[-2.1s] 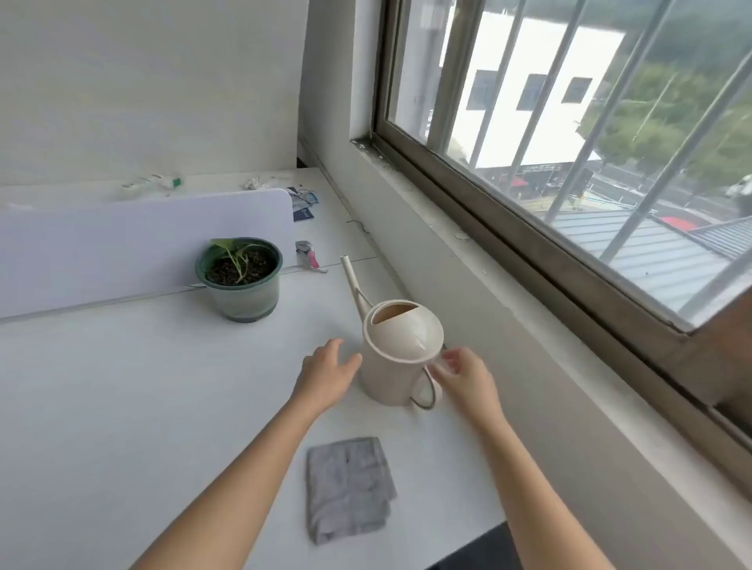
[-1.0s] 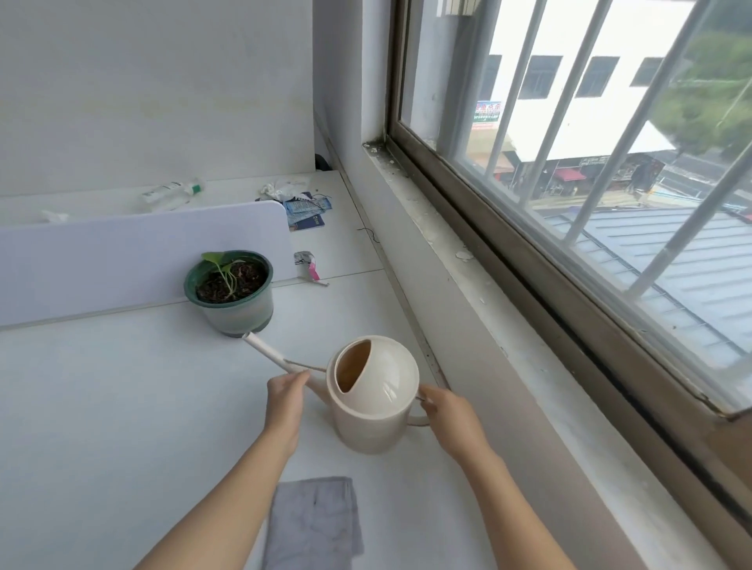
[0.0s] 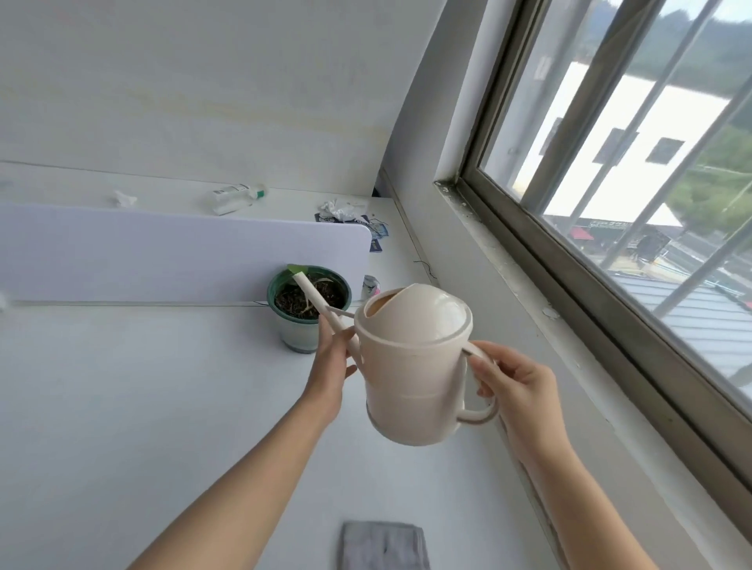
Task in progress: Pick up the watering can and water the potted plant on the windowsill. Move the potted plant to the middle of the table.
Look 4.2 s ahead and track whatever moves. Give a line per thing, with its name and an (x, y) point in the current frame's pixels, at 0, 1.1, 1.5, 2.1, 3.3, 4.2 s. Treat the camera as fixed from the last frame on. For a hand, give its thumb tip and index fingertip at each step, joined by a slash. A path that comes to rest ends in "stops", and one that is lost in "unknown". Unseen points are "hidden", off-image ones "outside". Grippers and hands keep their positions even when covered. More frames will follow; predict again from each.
cream watering can: (412, 363) (415, 350) (389, 351) (326, 428) (248, 479) (248, 479)
left hand: (364, 327)/(347, 301) (362, 310)/(374, 311) (334, 307)/(348, 309) (241, 397)/(235, 374) (239, 334)/(219, 320) (269, 280)/(286, 286)
right hand: (470, 357)/(461, 345) (451, 335)/(443, 317) (426, 339)/(422, 323) (378, 438)/(371, 432) (355, 344)/(346, 338) (347, 294)/(347, 291)

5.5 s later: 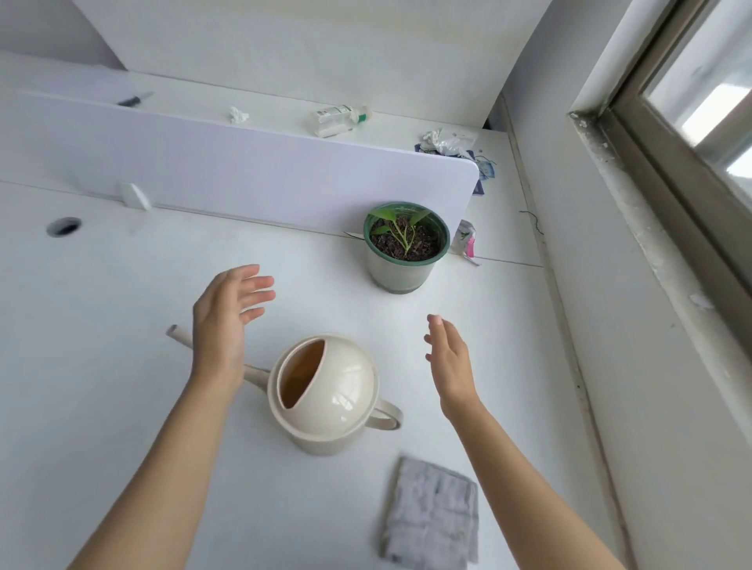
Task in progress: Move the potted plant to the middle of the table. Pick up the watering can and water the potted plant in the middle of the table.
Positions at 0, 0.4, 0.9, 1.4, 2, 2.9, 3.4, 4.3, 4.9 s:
cream watering can: (324, 394) (329, 390) (336, 393) (325, 421) (293, 433) outside outside outside outside
left hand: (240, 271)/(262, 268) (175, 381)/(204, 384) (226, 355)/(233, 342) (201, 384)/(213, 367) (113, 410)/(141, 398) unknown
right hand: (434, 316)/(426, 314) (382, 394)/(374, 410) (386, 441)/(380, 447) (363, 466)/(363, 465) (340, 477)/(342, 498) outside unknown

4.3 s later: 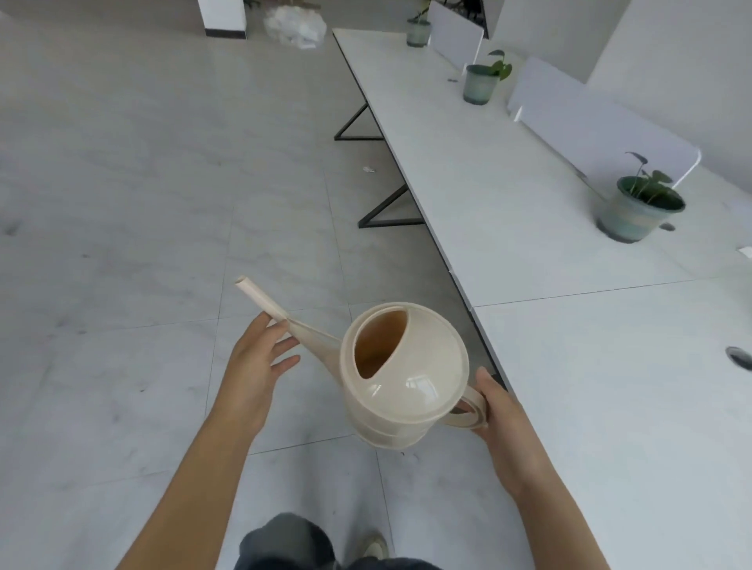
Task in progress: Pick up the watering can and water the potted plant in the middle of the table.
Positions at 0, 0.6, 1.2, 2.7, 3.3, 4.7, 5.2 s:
cream watering can: (402, 374) (383, 262) (467, 229) (572, 235) (594, 242) (612, 256) (620, 263)
left hand: (283, 314)/(290, 300) (309, 176)/(317, 170) (427, 144)/(435, 144) (587, 171)/(602, 168) (615, 176)/(616, 184) (636, 185)/(641, 201) (645, 187)/(645, 205)
right hand: (466, 367)/(439, 399) (391, 221)/(375, 236) (491, 194)/(473, 191) (576, 132)/(564, 178) (615, 146)/(599, 175) (634, 173)/(620, 184) (639, 183)/(624, 189)

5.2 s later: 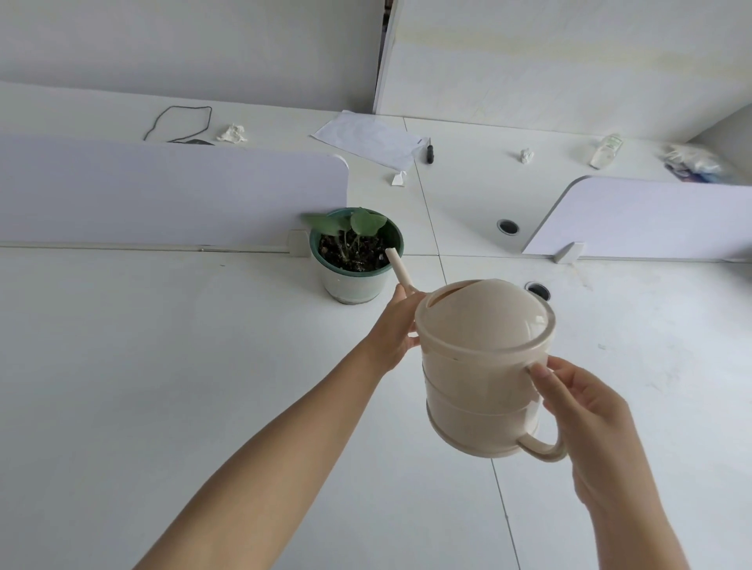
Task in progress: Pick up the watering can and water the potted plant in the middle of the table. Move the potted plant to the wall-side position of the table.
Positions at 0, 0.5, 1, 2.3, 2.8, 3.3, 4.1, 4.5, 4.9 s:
cream watering can: (483, 365) (464, 415) (402, 440) (295, 471) stops
left hand: (440, 298)/(432, 295) (404, 345)/(402, 337) (305, 399)/(297, 366) (159, 502)/(166, 471) (287, 303)/(281, 288) (287, 244)/(315, 238) (290, 226)/(323, 223) (285, 254)/(308, 245) (290, 243)/(306, 235)
right hand: (529, 365)/(521, 386) (516, 449)/(505, 462) (456, 475)/(462, 499) (387, 445)/(381, 442) (403, 301)/(404, 287) (400, 249)/(394, 235) (402, 247)/(403, 242) (399, 226)/(378, 227) (402, 239)/(380, 240)

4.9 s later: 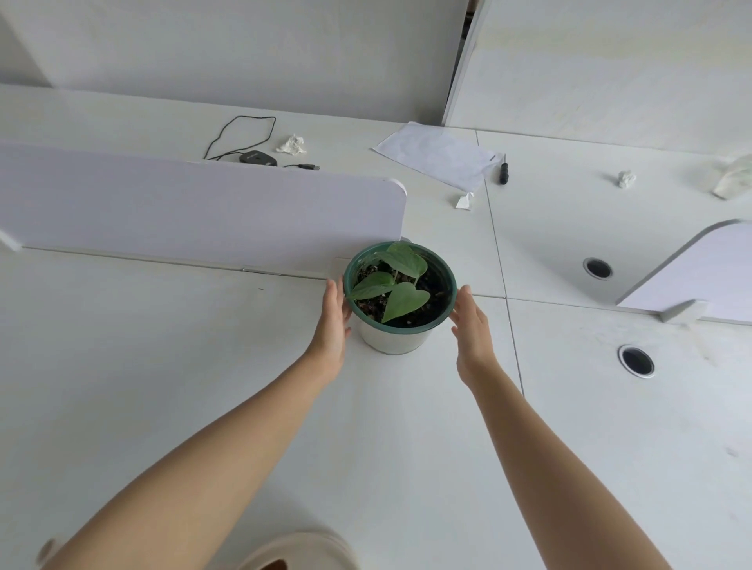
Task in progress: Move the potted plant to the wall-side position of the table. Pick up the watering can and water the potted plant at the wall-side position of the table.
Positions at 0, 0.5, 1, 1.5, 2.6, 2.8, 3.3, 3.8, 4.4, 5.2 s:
cream watering can: (296, 554) (296, 554) (296, 554) (332, 561) outside outside outside hidden outside outside
left hand: (329, 281)/(349, 269) (295, 339)/(306, 326) outside outside/(129, 531) outside unknown
right hand: (464, 287)/(436, 285) (488, 374)/(490, 360) outside outside outside outside unknown

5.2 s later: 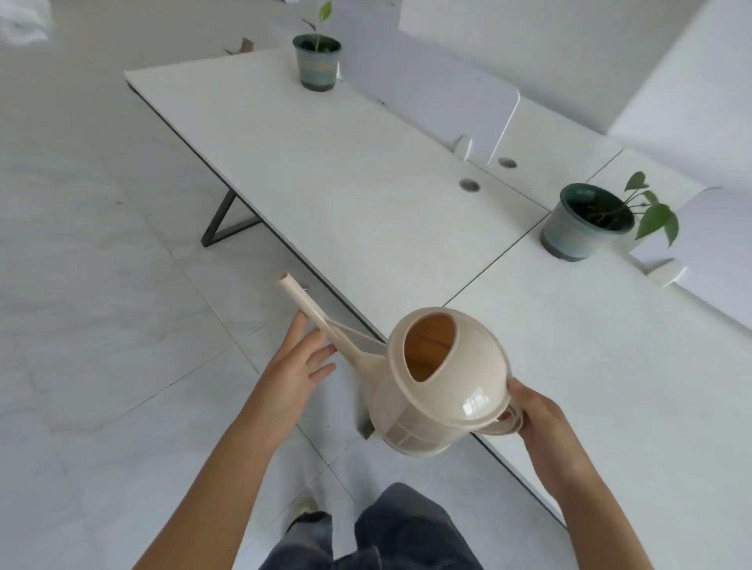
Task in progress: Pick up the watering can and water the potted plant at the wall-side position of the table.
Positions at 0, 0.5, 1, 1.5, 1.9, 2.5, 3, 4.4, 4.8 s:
cream watering can: (437, 380) (506, 305) (581, 282) (598, 267) (593, 250) (620, 263) (599, 246) (522, 289) (490, 276)
left hand: (323, 326)/(312, 291) (423, 257)/(430, 233) (541, 230)/(546, 220) (588, 225)/(593, 223) (593, 221)/(588, 221) (620, 232)/(623, 246) (603, 209)/(601, 227) (490, 227)/(496, 232) (451, 218)/(460, 218)
right hand: (514, 379)/(486, 404) (572, 306)/(542, 351) (618, 290)/(600, 317) (627, 272)/(614, 283) (616, 257)/(610, 260) (648, 256)/(643, 261) (625, 241)/(621, 246) (548, 327)/(546, 334) (518, 315)/(516, 313)

